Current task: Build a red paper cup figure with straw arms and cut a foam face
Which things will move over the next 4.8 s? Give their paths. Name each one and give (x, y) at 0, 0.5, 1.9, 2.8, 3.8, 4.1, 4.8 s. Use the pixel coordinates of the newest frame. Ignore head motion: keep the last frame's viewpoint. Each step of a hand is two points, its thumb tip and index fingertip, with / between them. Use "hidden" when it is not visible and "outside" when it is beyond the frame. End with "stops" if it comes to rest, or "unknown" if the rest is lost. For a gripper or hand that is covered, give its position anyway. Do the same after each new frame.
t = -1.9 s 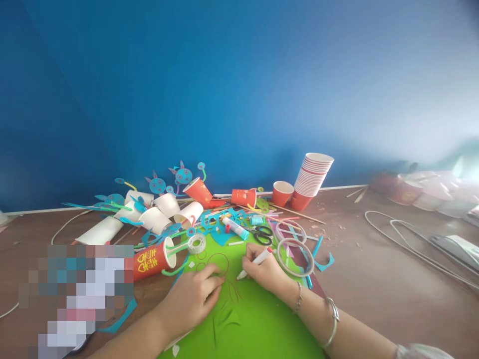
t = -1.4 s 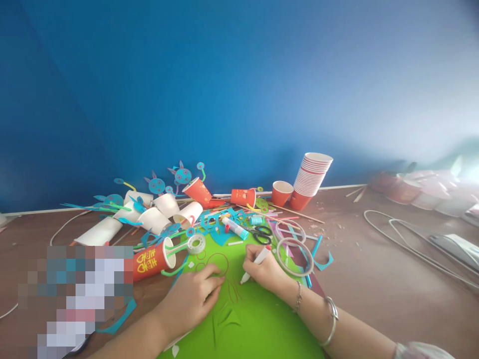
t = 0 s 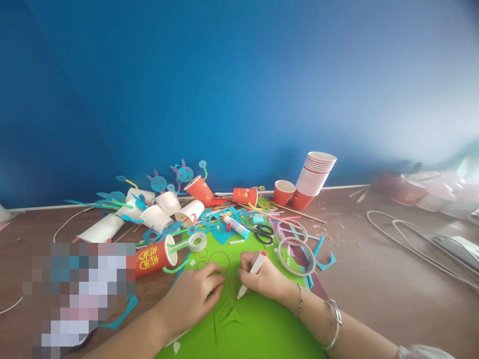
white marker with red end: (252, 275) (251, 274) (253, 271) (256, 269) (257, 266) (256, 269) (256, 265)
right hand: (240, 276)/(249, 275) (239, 275)/(248, 275) (243, 271)/(252, 272) (247, 271)/(255, 270) (248, 268)/(255, 266) (248, 272)/(256, 268) (246, 266)/(254, 265)

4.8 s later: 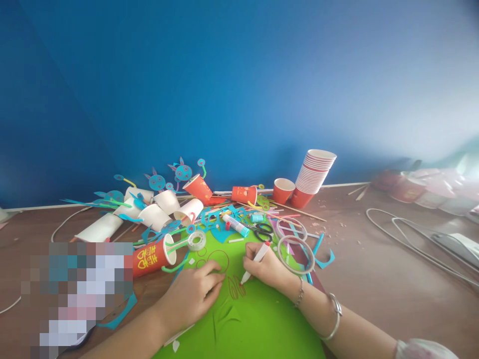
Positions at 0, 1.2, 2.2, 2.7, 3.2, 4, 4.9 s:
right hand: (245, 264)/(253, 264) (246, 270)/(254, 267) (247, 269)/(254, 267) (238, 271)/(248, 271) (239, 267)/(248, 269) (238, 273)/(247, 271) (240, 269)/(248, 270)

